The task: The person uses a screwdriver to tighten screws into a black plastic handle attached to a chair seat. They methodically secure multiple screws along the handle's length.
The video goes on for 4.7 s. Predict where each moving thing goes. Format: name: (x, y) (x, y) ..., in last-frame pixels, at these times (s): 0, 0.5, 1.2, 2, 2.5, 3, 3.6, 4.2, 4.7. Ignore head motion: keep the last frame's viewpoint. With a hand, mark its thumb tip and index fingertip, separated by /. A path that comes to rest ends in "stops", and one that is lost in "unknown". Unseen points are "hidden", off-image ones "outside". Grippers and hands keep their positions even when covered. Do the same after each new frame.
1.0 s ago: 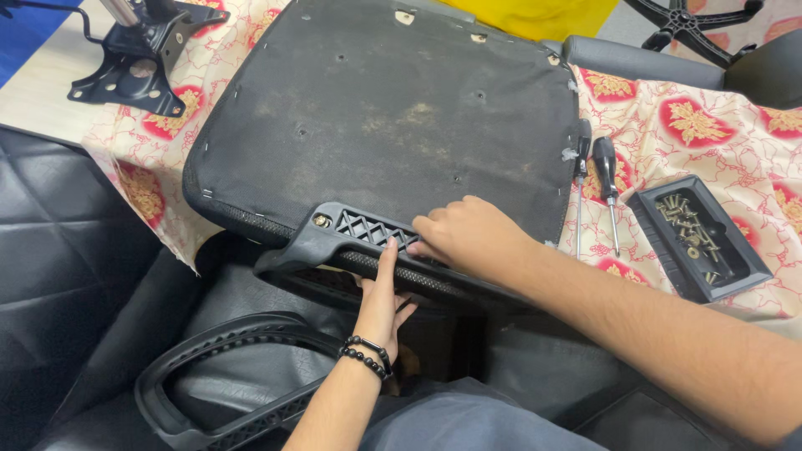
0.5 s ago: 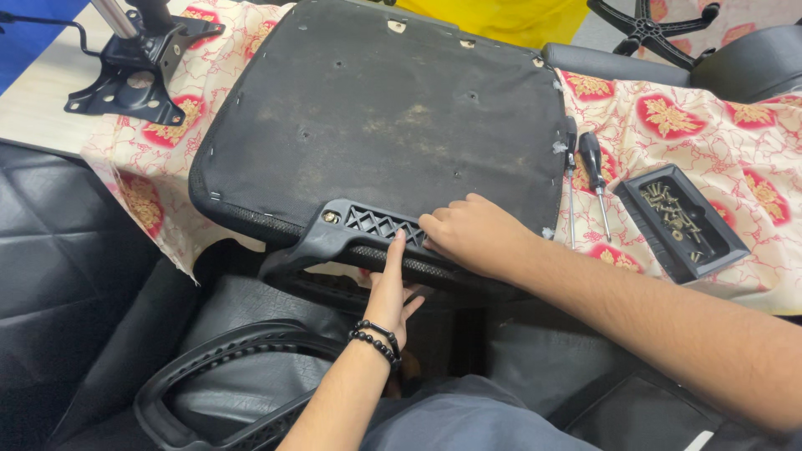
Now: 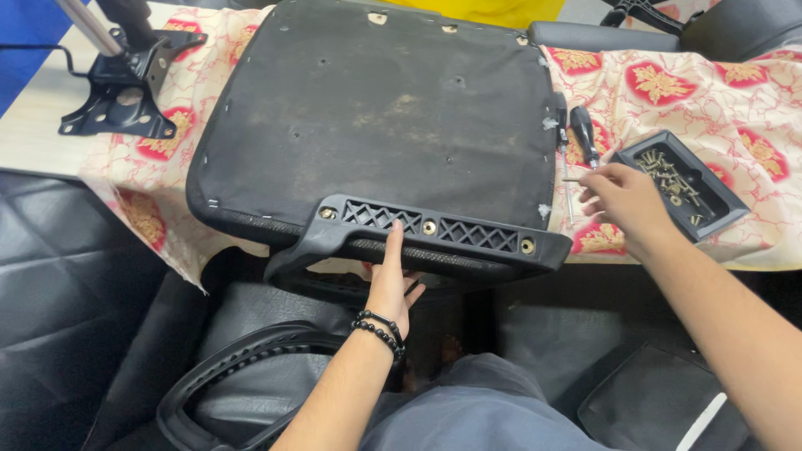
long black-handled screwdriver: (560, 150) (560, 150) (559, 161) (565, 103) (420, 115) (400, 124) (355, 143) (402, 168) (434, 182)
black plastic armrest handle: (424, 241) (428, 237) (439, 251) (435, 245) (429, 240) (432, 240) (442, 244) (434, 246) (434, 246)
brass-colored screw: (327, 213) (327, 213) (327, 213) (327, 213) (327, 213) (327, 213) (327, 213) (342, 213) (343, 211)
left hand: (395, 228)/(391, 240) (361, 230)/(353, 246) (306, 235)/(328, 240) (309, 226)/(337, 227) (306, 221)/(350, 229) (317, 221)/(358, 224) (341, 233)/(321, 224) (347, 220)/(334, 209) (345, 221)/(336, 210)
right hand: (586, 179)/(583, 182) (638, 150)/(634, 150) (550, 170)/(566, 152) (559, 105)/(562, 113) (390, 137)/(393, 127) (377, 147)/(379, 140) (350, 170)/(335, 148) (376, 178)/(380, 153) (404, 182)/(409, 169)

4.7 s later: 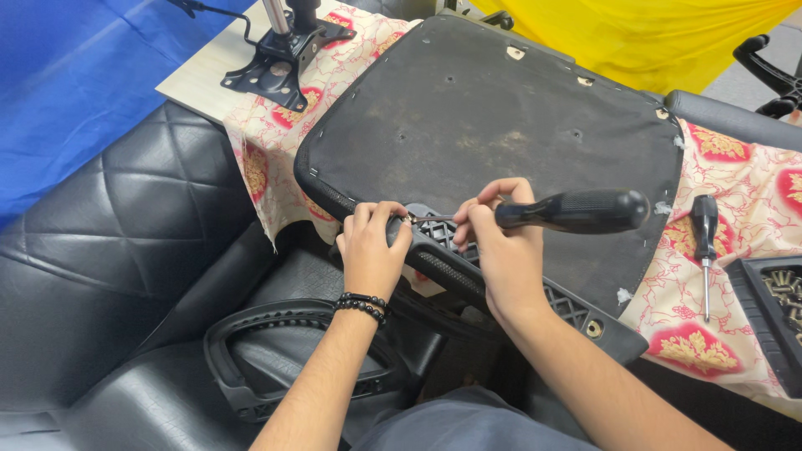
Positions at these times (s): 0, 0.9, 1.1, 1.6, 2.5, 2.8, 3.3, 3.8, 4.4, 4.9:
long black-handled screwdriver: (504, 215) (530, 261) (532, 261) (531, 262) (552, 264) (553, 265) (551, 263) (581, 254) (586, 265) (563, 265)
black plastic armrest handle: (482, 278) (482, 285) (482, 287) (483, 289) (498, 291) (497, 291) (511, 282) stops
brass-colored screw: (409, 217) (405, 219) (406, 219) (410, 222) hidden hidden hidden (459, 222) hidden hidden
left hand: (408, 226)/(403, 214) (406, 224)/(402, 215) (406, 224)/(402, 215) (407, 223)/(404, 216) (418, 229)/(408, 221) (418, 226)/(412, 215) (408, 205)/(396, 196) (449, 224)/(449, 218) (765, 293)/(759, 282) (740, 314)/(746, 306)
right hand: (475, 208)/(483, 197) (500, 240)/(505, 243) (504, 237)/(503, 240) (508, 236)/(500, 237) (533, 241)/(532, 247) (532, 241)/(529, 247) (534, 241)/(527, 244) (574, 225)/(558, 237) (592, 246)/(569, 246) (576, 237)/(546, 246)

